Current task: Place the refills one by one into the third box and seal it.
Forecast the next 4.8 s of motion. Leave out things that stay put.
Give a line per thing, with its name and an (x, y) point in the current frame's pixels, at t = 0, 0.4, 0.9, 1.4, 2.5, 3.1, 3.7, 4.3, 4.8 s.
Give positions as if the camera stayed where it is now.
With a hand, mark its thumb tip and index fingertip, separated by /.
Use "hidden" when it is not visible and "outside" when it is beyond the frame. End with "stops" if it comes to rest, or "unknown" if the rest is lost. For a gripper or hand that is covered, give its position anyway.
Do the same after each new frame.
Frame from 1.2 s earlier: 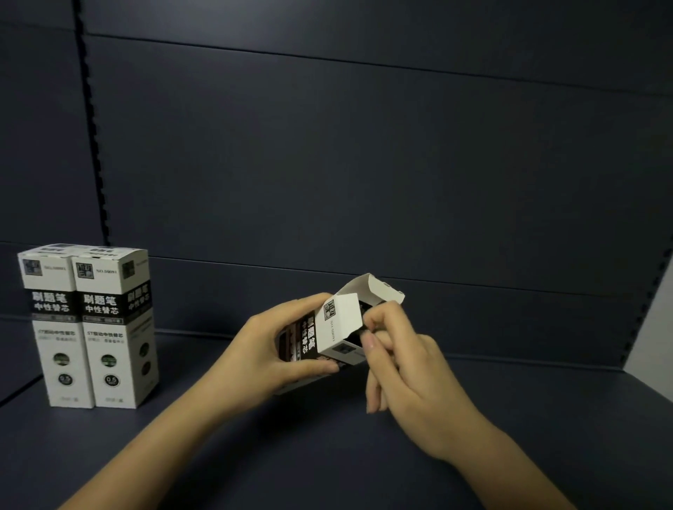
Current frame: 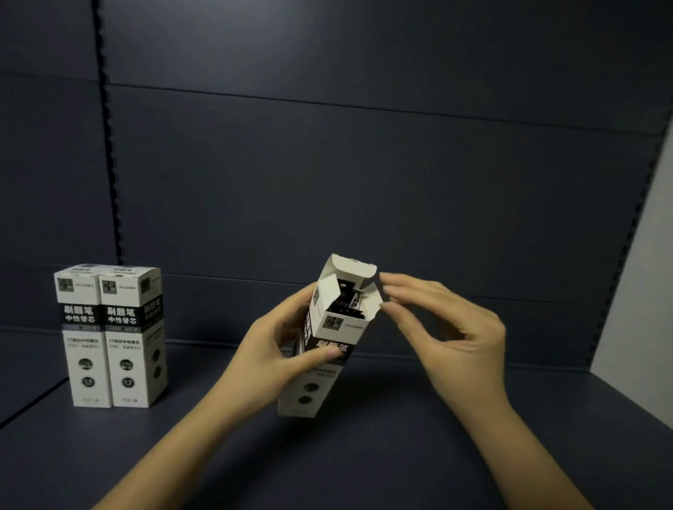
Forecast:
white and black pen refill box: (324, 352) (402, 406) (443, 445) (437, 442) (521, 492) (179, 443) (53, 435) (111, 330) (113, 338)
left hand: (342, 352)/(332, 280) (390, 355)/(369, 278) (415, 372)/(408, 314) (410, 372)/(404, 306) (441, 393)/(423, 331) (266, 364)/(248, 291) (136, 365)/(133, 300) (27, 306)/(36, 259) (53, 314)/(60, 269)
right hand: (385, 306)/(388, 287) (400, 321)/(403, 283) (436, 312)/(421, 318) (425, 321)/(441, 311) (465, 359)/(459, 324) (268, 396)/(293, 317) (175, 395)/(200, 339) (177, 333)/(201, 300) (167, 343)/(188, 309)

